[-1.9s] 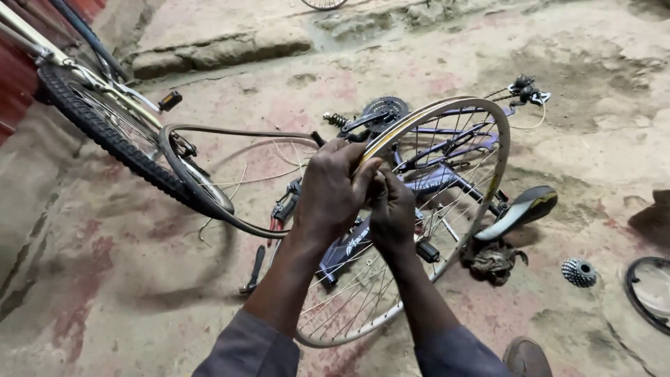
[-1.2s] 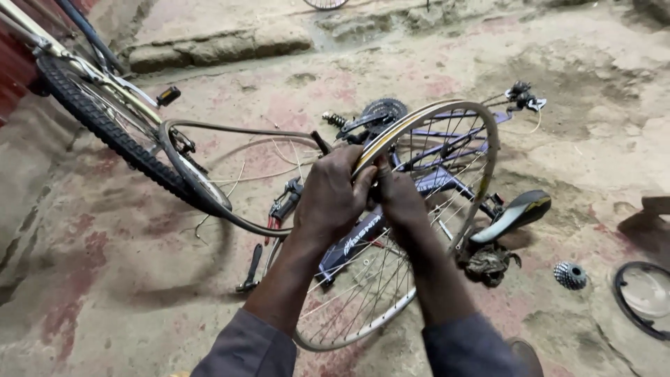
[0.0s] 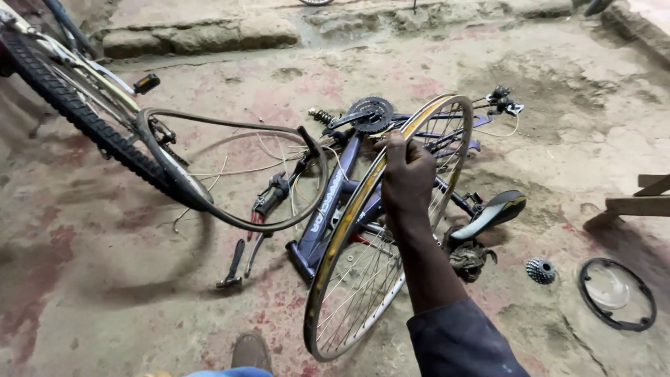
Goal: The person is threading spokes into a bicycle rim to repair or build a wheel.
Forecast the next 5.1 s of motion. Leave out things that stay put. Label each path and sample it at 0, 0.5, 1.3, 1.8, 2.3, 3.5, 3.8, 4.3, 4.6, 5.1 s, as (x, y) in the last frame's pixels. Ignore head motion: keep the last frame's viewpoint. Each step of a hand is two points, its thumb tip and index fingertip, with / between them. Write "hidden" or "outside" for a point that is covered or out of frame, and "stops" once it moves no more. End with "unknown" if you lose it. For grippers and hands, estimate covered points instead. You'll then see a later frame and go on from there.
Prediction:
spoked bicycle wheel with bare silver and yellow rim: (389, 227) (385, 228) (379, 221) (375, 229) (378, 229) (379, 211) (379, 214) stops
left hand: (21, 86)/(83, 36) (143, 140)/(177, 122) (185, 237)/(207, 234) (252, 204)/(266, 206) (318, 139)/(327, 164) (342, 149)/(349, 149) (339, 147)/(348, 148) (342, 148)/(351, 151) (342, 144)/(352, 152) (360, 148)/(358, 151)
right hand: (395, 134)/(375, 150) (383, 134)/(368, 155) (365, 134)/(353, 153) (370, 138)/(355, 157) (367, 135)/(362, 151) (355, 165)/(354, 151) (346, 176)/(355, 150) (356, 169)/(351, 154) (356, 167)/(346, 156) (361, 159)/(341, 168)

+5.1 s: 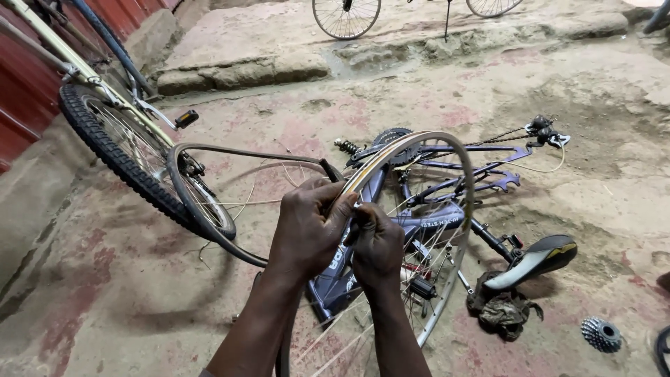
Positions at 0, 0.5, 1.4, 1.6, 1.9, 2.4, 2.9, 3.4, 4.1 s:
left hand: (356, 195)/(356, 195) (347, 193)/(352, 205) (352, 215)/(352, 198) (356, 214)/(356, 196) (356, 214)/(357, 196) (355, 209)/(356, 196) (352, 198)/(358, 198) (351, 194)/(355, 197) (355, 206)/(356, 194)
right hand: (364, 202)/(344, 210) (347, 209)/(347, 210) (352, 192)/(342, 237) (358, 197)/(332, 232) (359, 205)/(341, 241) (356, 220)/(353, 206) (367, 202)/(353, 237) (343, 215)/(352, 199) (360, 197)/(342, 222)

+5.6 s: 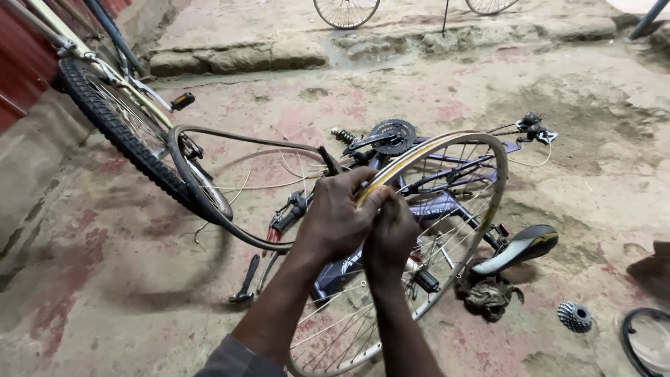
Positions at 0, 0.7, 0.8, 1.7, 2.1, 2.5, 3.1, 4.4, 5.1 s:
right hand: (390, 201)/(375, 207) (396, 184)/(371, 223) (393, 185)/(370, 221) (379, 203)/(375, 198) (381, 205)/(370, 220) (384, 200)/(377, 196) (385, 196)/(369, 208) (389, 195)/(371, 214) (393, 195)/(369, 207)

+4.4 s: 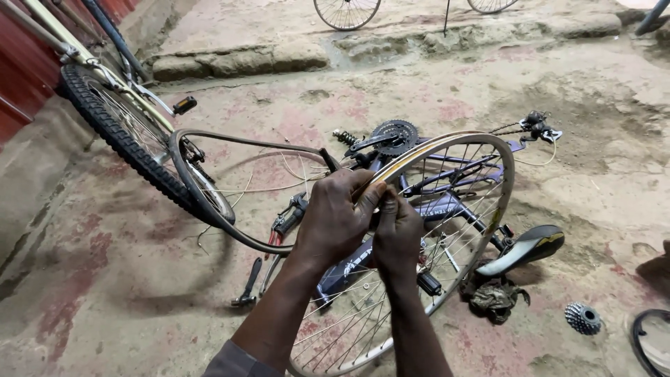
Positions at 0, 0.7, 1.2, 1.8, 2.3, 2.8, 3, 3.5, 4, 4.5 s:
right hand: (390, 192)/(372, 211) (394, 192)/(370, 205) (390, 196)/(393, 192) (379, 210)/(381, 198) (368, 210)/(379, 193) (378, 209)/(382, 201) (392, 199)/(394, 192) (374, 206)/(387, 188) (395, 195)/(376, 205) (391, 192)/(393, 189)

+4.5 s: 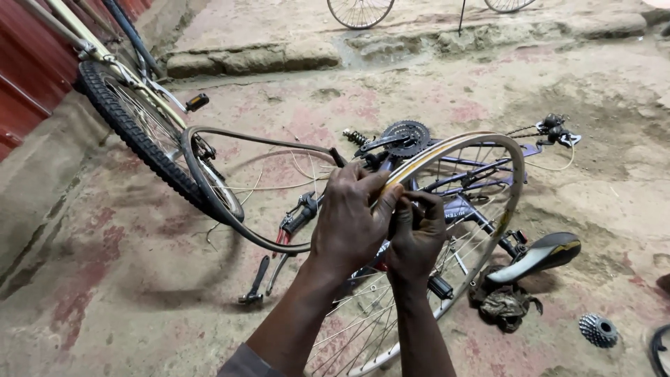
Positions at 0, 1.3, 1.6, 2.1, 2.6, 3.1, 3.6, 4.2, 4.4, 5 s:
left hand: (398, 185)/(390, 177) (396, 184)/(389, 180) (394, 182)/(394, 179) (384, 184)/(398, 180) (381, 182)/(396, 183) (380, 181)/(394, 182) (387, 187)/(396, 184) stops
right hand: (402, 193)/(404, 189) (399, 193)/(398, 193) (379, 212)/(391, 190) (406, 189)/(400, 195) (400, 201)/(403, 193) (376, 210)/(392, 189) (409, 196)/(393, 203) (406, 203)/(411, 194) (410, 192)/(409, 197) (413, 197)/(413, 191)

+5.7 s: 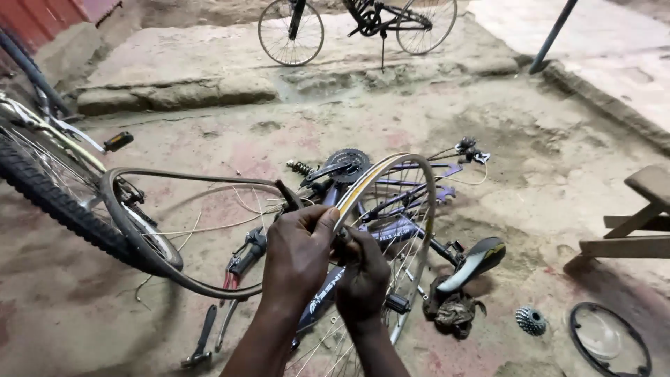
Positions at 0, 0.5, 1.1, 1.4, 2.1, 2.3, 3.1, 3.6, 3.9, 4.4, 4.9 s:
spoked bicycle wheel with bare silver and yellow rim: (358, 285) (357, 306) (359, 307) (363, 310) (357, 302) (357, 302) (362, 289) (370, 284) (362, 287) (372, 288) (375, 286)
small metal spoke wrench: (342, 237) (343, 252) (343, 251) (355, 246) (356, 242) (348, 242) (340, 235) (361, 227) (343, 237) stops
left hand: (332, 217)/(338, 213) (333, 223)/(340, 223) (338, 222)/(348, 229) (344, 228)/(350, 225) (341, 222)/(351, 227) (342, 221)/(353, 224) (331, 219)/(339, 218) (332, 220)/(338, 217) (340, 223)/(335, 213) (338, 217)/(338, 233) (337, 218)/(333, 236)
right hand: (349, 243)/(342, 234) (349, 233)/(340, 243) (342, 256)/(354, 233) (358, 236)/(357, 229) (366, 235)/(351, 229) (366, 232)/(357, 226) (331, 243)/(340, 219) (344, 234)/(357, 214) (333, 246)/(342, 220) (327, 249)/(343, 224) (326, 249)/(345, 221)

